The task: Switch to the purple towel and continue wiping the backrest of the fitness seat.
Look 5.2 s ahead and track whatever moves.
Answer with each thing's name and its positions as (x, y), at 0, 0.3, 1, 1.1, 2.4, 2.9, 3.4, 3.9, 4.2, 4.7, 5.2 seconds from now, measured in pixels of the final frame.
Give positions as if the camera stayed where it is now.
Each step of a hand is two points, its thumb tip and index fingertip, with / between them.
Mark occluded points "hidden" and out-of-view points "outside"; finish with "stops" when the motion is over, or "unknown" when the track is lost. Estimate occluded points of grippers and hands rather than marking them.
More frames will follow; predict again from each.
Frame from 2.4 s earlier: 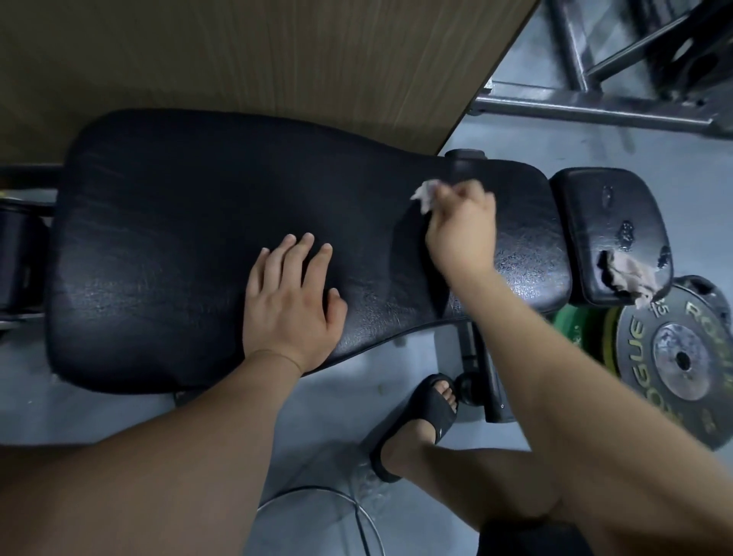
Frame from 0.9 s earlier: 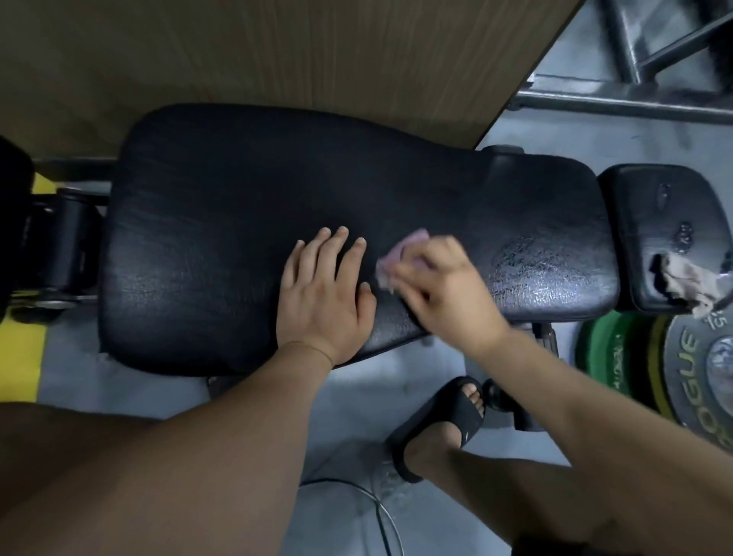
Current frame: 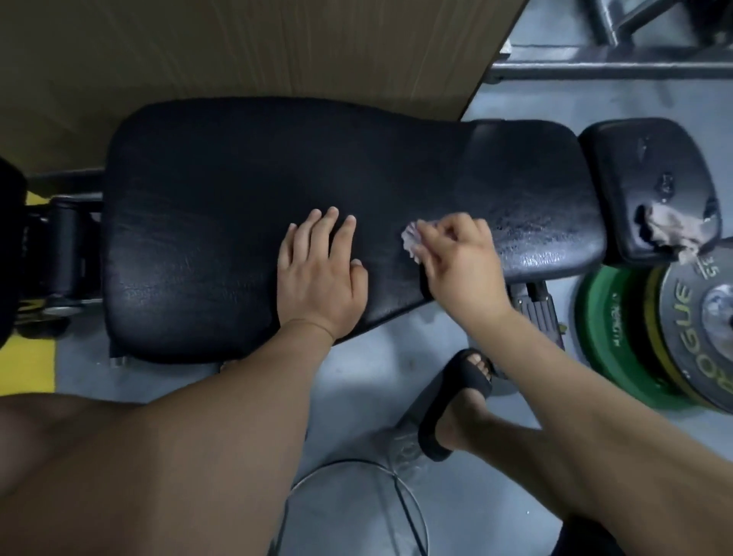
purple towel: (413, 238) (388, 299) (457, 303) (431, 313) (394, 327) (453, 304) (462, 303) (436, 311) (532, 289) (530, 288) (597, 277)
left hand: (350, 257)/(342, 216) (352, 259)/(346, 220) (358, 308)/(372, 252) (352, 307)/(371, 251) (351, 307)/(378, 240) (350, 309)/(381, 237) (390, 294)/(395, 210) (390, 294)/(393, 204) (395, 292)/(399, 204) (401, 294)/(401, 203) (430, 279)/(417, 198)
right hand: (425, 243)/(423, 225) (400, 305)/(393, 286) (462, 312)/(465, 301) (436, 320)/(434, 312) (401, 336)/(411, 327) (452, 316)/(468, 309) (463, 315)/(478, 307) (440, 317)/(452, 311) (530, 302)/(547, 295) (530, 299)/(545, 293) (599, 285)/(608, 277)

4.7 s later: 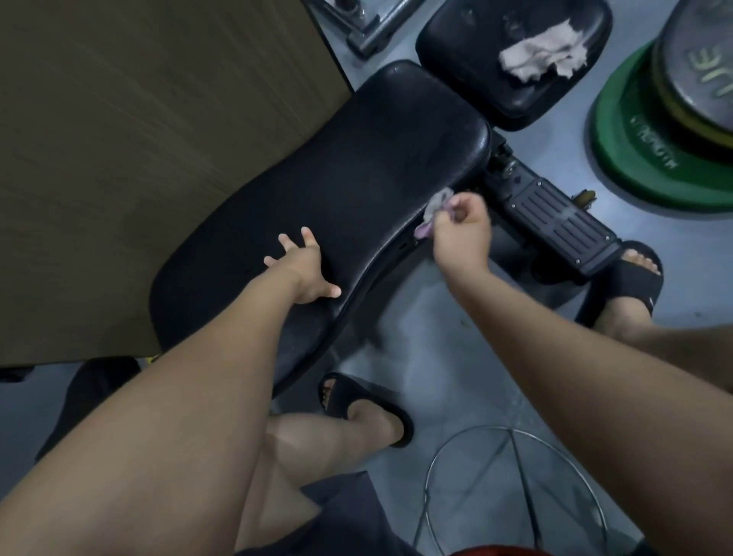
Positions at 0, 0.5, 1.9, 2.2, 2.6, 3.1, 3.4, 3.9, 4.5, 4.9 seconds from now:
purple towel: (435, 212) (494, 156) (403, 201) (383, 216) (368, 206) (356, 206) (334, 183) (327, 166) (329, 154) (339, 172)
left hand: (340, 288)/(301, 225) (358, 261)/(313, 213) (306, 253)/(295, 227) (318, 217)/(301, 203) stops
right hand: (447, 219)/(447, 207) (504, 160)/(500, 150) (415, 209)/(406, 197) (403, 213)/(389, 204) (385, 195)/(364, 200) (370, 192)/(354, 201) (351, 173)/(333, 179) (340, 165)/(328, 159) (338, 152)/(345, 142) (357, 165)/(340, 166)

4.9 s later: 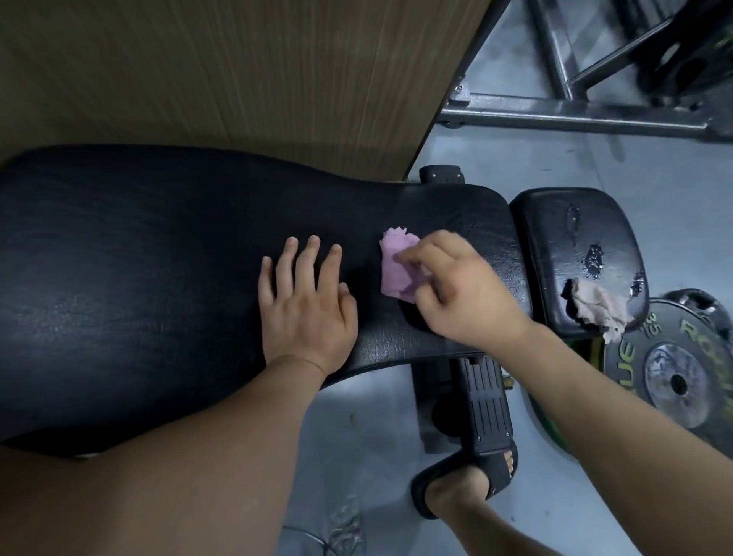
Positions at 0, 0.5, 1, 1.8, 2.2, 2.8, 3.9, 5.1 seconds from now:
purple towel: (401, 265) (391, 229) (430, 194) (484, 189) (485, 194) (490, 211) (410, 237) (511, 272)
left hand: (337, 283)/(328, 245) (339, 283)/(329, 244) (338, 282)/(330, 245) (339, 284)/(329, 245) (340, 285)/(329, 246) (341, 285)/(329, 245) (341, 287)/(331, 248) (361, 278)/(354, 247)
right hand: (426, 279)/(405, 258) (403, 219)/(410, 215) (443, 190)/(436, 192) (496, 207)/(477, 190) (494, 209)/(478, 195) (502, 219)/(483, 213) (426, 247)/(406, 244) (520, 282)/(503, 276)

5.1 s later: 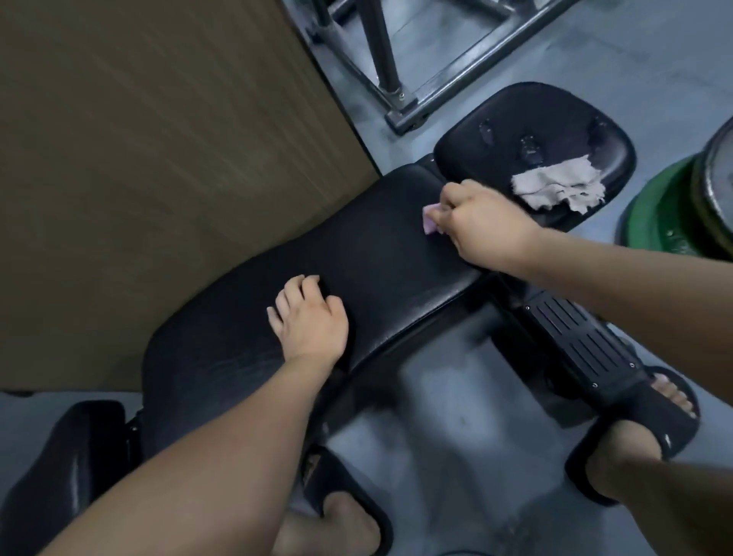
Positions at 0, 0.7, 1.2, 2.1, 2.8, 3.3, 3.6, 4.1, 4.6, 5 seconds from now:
purple towel: (434, 218) (465, 244) (460, 261) (454, 238) (402, 206) (426, 236) (439, 260) (363, 292) (356, 248) (311, 274)
left hand: (324, 298)/(313, 279) (389, 274)/(373, 249) (388, 275)/(372, 251) (388, 276)/(370, 253) (387, 278)/(369, 253) (387, 279)/(371, 255) (372, 293)/(368, 261) (281, 409)/(263, 357) stops
right hand: (447, 220)/(433, 225) (506, 259)/(472, 254) (503, 279)/(474, 269) (498, 250)/(470, 245) (432, 206)/(414, 214) (459, 237)/(437, 241) (476, 271)/(449, 266) (401, 301)/(375, 296) (386, 255)/(367, 251) (344, 278)/(328, 277)

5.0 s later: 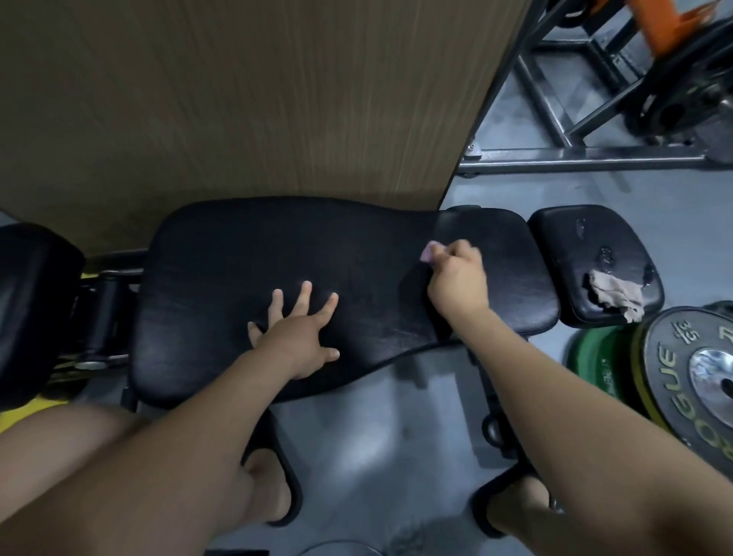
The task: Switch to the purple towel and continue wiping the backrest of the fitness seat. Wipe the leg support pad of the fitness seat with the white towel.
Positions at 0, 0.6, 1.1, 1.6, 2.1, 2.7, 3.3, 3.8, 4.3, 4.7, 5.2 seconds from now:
purple towel: (431, 252) (340, 314) (352, 323) (432, 308) (506, 280) (537, 293) (489, 243) stops
white towel: (616, 293) (616, 293) (616, 293) (616, 293) (616, 293) (618, 289) (588, 287) (601, 295) (594, 263) (588, 257) (591, 286)
left hand: (337, 351)/(337, 294) (315, 354)/(294, 285) (314, 356)/(295, 286) (314, 356)/(297, 286) (390, 299)/(375, 286) (554, 274)/(545, 267) (569, 261)/(564, 254) (553, 281)/(545, 258) (556, 279)/(549, 257) (555, 280)/(549, 259) (554, 281)/(547, 264)
right hand: (447, 270)/(429, 262) (362, 314)/(345, 320) (377, 315)/(359, 322) (458, 322)/(436, 315) (519, 293)/(498, 291) (636, 317)/(634, 324) (638, 300)/(624, 283) (605, 291)/(624, 299) (619, 265)/(611, 265) (623, 264)/(610, 256) (617, 289)/(610, 279)

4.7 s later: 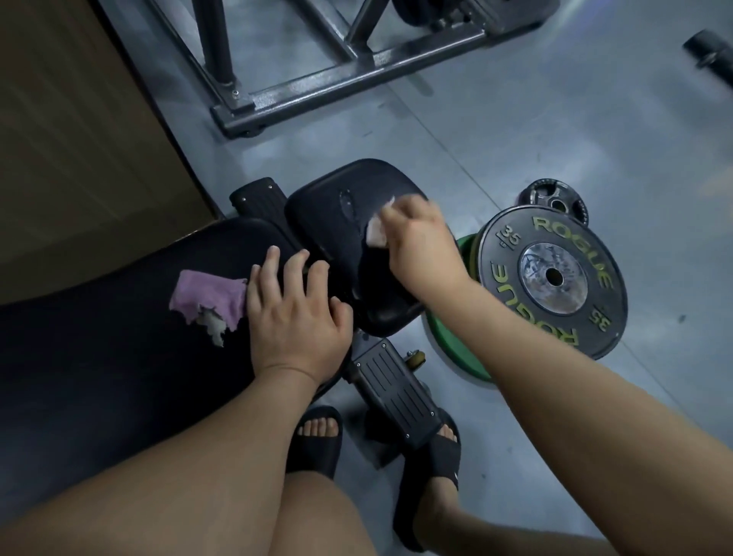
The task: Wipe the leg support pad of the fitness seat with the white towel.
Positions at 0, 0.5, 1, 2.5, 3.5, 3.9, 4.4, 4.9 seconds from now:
white towel: (379, 227) (388, 269) (391, 265) (410, 200) (334, 179) (314, 206) (369, 181) (388, 272)
right hand: (405, 238)/(390, 230) (403, 280)/(393, 270) (395, 281)/(391, 278) (419, 208)/(413, 213) (351, 191)/(339, 194) (330, 217)/(314, 217) (388, 194)/(368, 185) (419, 306)/(389, 274)

